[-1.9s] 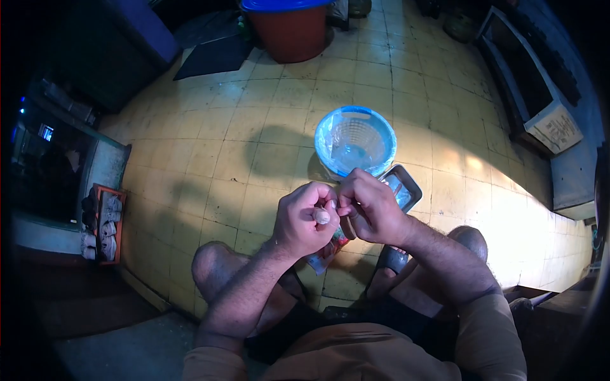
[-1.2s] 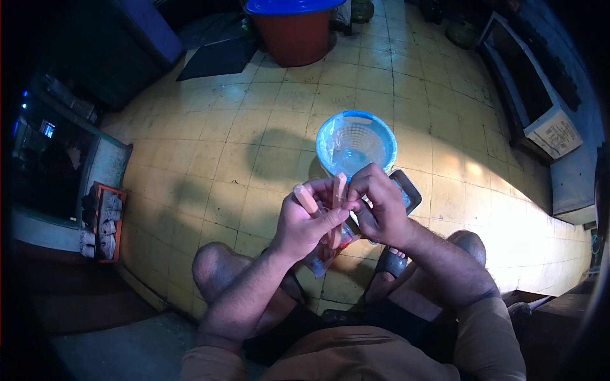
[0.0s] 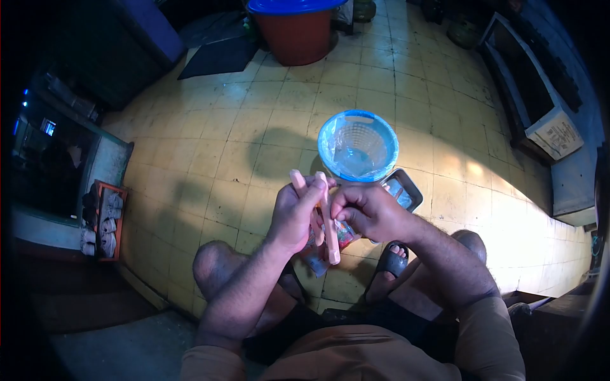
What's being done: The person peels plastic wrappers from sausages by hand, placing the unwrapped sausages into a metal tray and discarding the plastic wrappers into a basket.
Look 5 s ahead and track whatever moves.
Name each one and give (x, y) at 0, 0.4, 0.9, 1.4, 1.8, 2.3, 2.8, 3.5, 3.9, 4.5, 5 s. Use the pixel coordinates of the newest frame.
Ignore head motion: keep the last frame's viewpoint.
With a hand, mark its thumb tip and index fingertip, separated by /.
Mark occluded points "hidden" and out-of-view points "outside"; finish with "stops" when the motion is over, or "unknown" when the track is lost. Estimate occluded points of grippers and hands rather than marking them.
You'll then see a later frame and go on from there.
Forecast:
pink sausage: (329, 221) (324, 191) (301, 170) (280, 159) (291, 161) (294, 162) (247, 150) (343, 192) (368, 201) hidden hidden
pink sausage: (307, 202) (292, 192) (280, 185) (261, 179) (272, 182) (277, 183) (238, 174) (320, 207) (348, 206) (325, 193) (323, 191)
clear plastic wrapper: (332, 215) (341, 203) (343, 192) (384, 156) hidden hidden hidden hidden hidden hidden hidden
clear plastic wrapper: hidden hidden hidden hidden hidden hidden hidden hidden hidden (347, 197) (335, 185)
left hand: (321, 181)/(331, 189) (288, 159)/(303, 166) (275, 154)/(279, 155) (249, 152)/(254, 153) (265, 157)/(266, 151) (269, 157)/(270, 150) (224, 150)/(223, 143) (325, 184)/(322, 178) (358, 215)/(359, 199) (329, 195)/(338, 177) (321, 194)/(327, 186)
right hand: (339, 214)/(338, 212) (351, 205)/(348, 206) (358, 197)/(358, 200) (394, 131)/(391, 132) (370, 144)/(372, 145) (338, 170)/(344, 174) (371, 143)/(367, 147) (356, 185)/(349, 171) (382, 193)/(376, 185) (356, 198)/(360, 196) (373, 180)/(367, 173)

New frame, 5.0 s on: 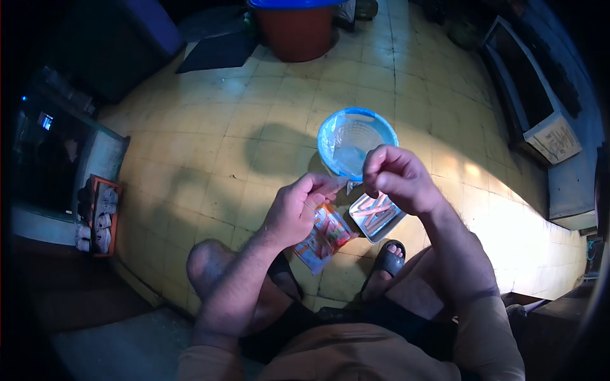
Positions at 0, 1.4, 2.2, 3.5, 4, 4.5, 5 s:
pink sausage: (324, 190) (341, 226) (332, 211) (323, 204) (318, 203) (326, 205) (323, 188)
clear plastic wrapper: (336, 184) (342, 196) (347, 183) (329, 196) (325, 203) (335, 193) (344, 192)
left hand: (322, 193)/(329, 185) (334, 191)/(340, 187) (335, 195)/(338, 184) (333, 186)/(328, 171) (300, 169)/(314, 168) (316, 195)/(312, 162) (297, 176)/(302, 168)
right hand: (377, 181)/(372, 173) (348, 196)/(354, 190) (351, 193)/(358, 184) (333, 206)/(332, 200) (331, 206)/(334, 209) (345, 169)/(339, 178) (361, 163)/(357, 171)

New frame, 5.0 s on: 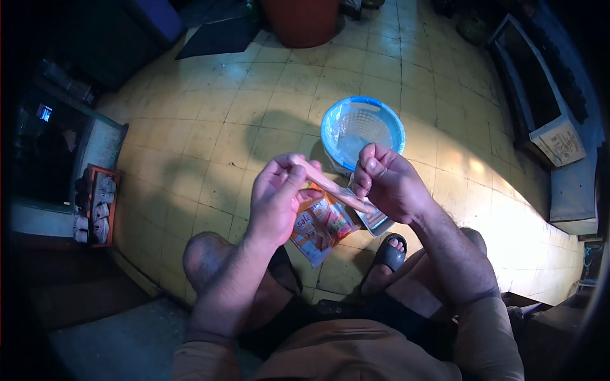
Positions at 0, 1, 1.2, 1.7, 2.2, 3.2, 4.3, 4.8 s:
pink sausage: (332, 187) (277, 155) (308, 165) (396, 190) (409, 192) stops
pink sausage: hidden hidden hidden hidden hidden hidden (344, 211) (333, 220)
orange sausage package: (319, 225) (319, 225) (319, 225) (319, 225) (302, 218) (297, 225) (369, 250) (369, 250)
left hand: (301, 169)/(306, 161) (242, 149)/(240, 140) (279, 157)/(273, 146) (239, 152)/(243, 133) (181, 164)/(191, 145) (206, 162)/(213, 148) (355, 216)/(354, 199) (334, 216)/(339, 198)
right hand: (370, 157)/(366, 165) (408, 112)/(402, 112) (399, 111)/(389, 110) (402, 197)/(400, 192) (309, 228)/(304, 215) (310, 212)/(312, 211) (393, 190)/(394, 185) (392, 186)/(395, 176)

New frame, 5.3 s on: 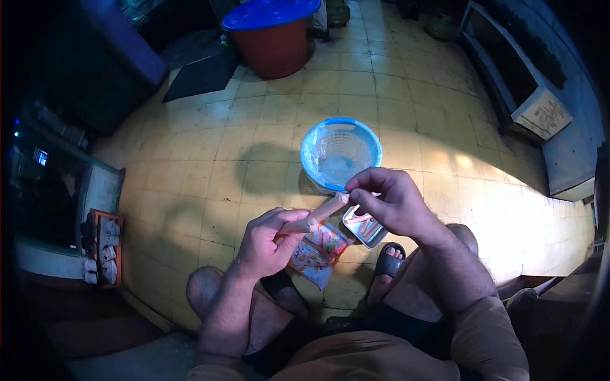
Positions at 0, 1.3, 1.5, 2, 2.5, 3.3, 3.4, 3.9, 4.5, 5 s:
pink sausage: (324, 211) (338, 213) (335, 223) (335, 237) (328, 246) (321, 247) (323, 247) (315, 233) (305, 233) (217, 190)
pink sausage: (294, 228) (314, 228) (320, 226) (325, 228) (296, 219) (296, 212) (299, 212) (286, 215) (283, 205) (192, 199)
clear plastic wrapper: (341, 198) (347, 204) (345, 200) (344, 204) (327, 205) (336, 211) (338, 209) (330, 201) (351, 166) (364, 142)
left hand: (303, 229)/(305, 216) (327, 237)/(324, 227) (329, 241)/(337, 235) (330, 247)/(344, 243) (323, 230)/(327, 232) (309, 225)/(325, 230) (312, 226)/(328, 229) (317, 227)/(325, 214) (298, 209)/(311, 210) (190, 185)/(195, 177)
right hand: (356, 191)/(351, 185) (353, 202)/(352, 203) (354, 199)/(352, 205) (352, 205)/(349, 200) (338, 224)/(339, 217) (348, 213)/(341, 207) (346, 210)/(346, 208) (341, 206)/(341, 206) (319, 249)/(319, 246) (378, 123)/(373, 129)

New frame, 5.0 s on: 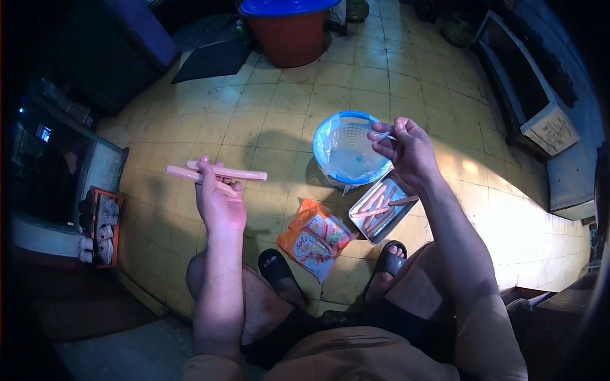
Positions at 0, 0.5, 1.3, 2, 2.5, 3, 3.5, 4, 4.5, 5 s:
pink sausage: (229, 172) (312, 200) (353, 229) hidden hidden hidden hidden hidden hidden hidden
pink sausage: (202, 180) (283, 180) (327, 200) (344, 205) (341, 207) (341, 205) (341, 223) (325, 219) (319, 218) (326, 219)
left hand: (201, 164)/(207, 157) (306, 183)/(302, 176) (350, 213)/(347, 207) (353, 216)/(350, 197) (341, 216)/(347, 201) (342, 213)/(349, 208) (337, 214)/(334, 207) (329, 204)/(323, 190) (312, 197)/(306, 181) (326, 204)/(317, 190)
right hand: (399, 119)/(393, 124) (371, 142)/(374, 140) (357, 216)/(356, 212) (366, 197)/(363, 194) (359, 199)/(358, 201) (352, 194)/(351, 188) (341, 213)/(344, 207) (338, 191)/(343, 189) (333, 205)/(336, 197) (342, 180)/(344, 186)

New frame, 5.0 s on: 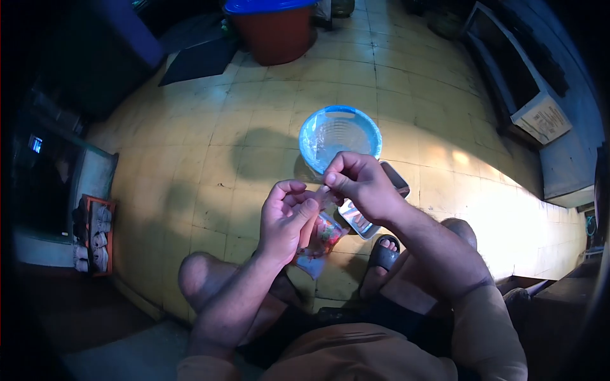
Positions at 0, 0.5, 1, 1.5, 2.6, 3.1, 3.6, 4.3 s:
pink sausage: (312, 215) (306, 212) (306, 197) (296, 206) (321, 190) (377, 197) hidden hidden
rectangular metal tray: (373, 202) (373, 202) (373, 202) (373, 202) (373, 202) (361, 202) (355, 198) (270, 193)
orange sausage package: (318, 239) (318, 239) (318, 239) (318, 239) (318, 239) (318, 239) (318, 239) (253, 211)
left hand: (310, 200)/(301, 186) (299, 192)/(295, 185) (294, 189)/(304, 188) (286, 188)/(304, 185) (298, 186)/(305, 179) (145, 181)/(165, 156) (140, 190)/(159, 167) (139, 203)/(155, 179)
right hand: (326, 175)/(328, 181) (318, 189)/(313, 178) (320, 192)/(323, 186) (313, 221)/(309, 220) (337, 202)/(333, 192) (386, 206)/(390, 190) (383, 197)/(386, 189) (301, 230)/(297, 214)

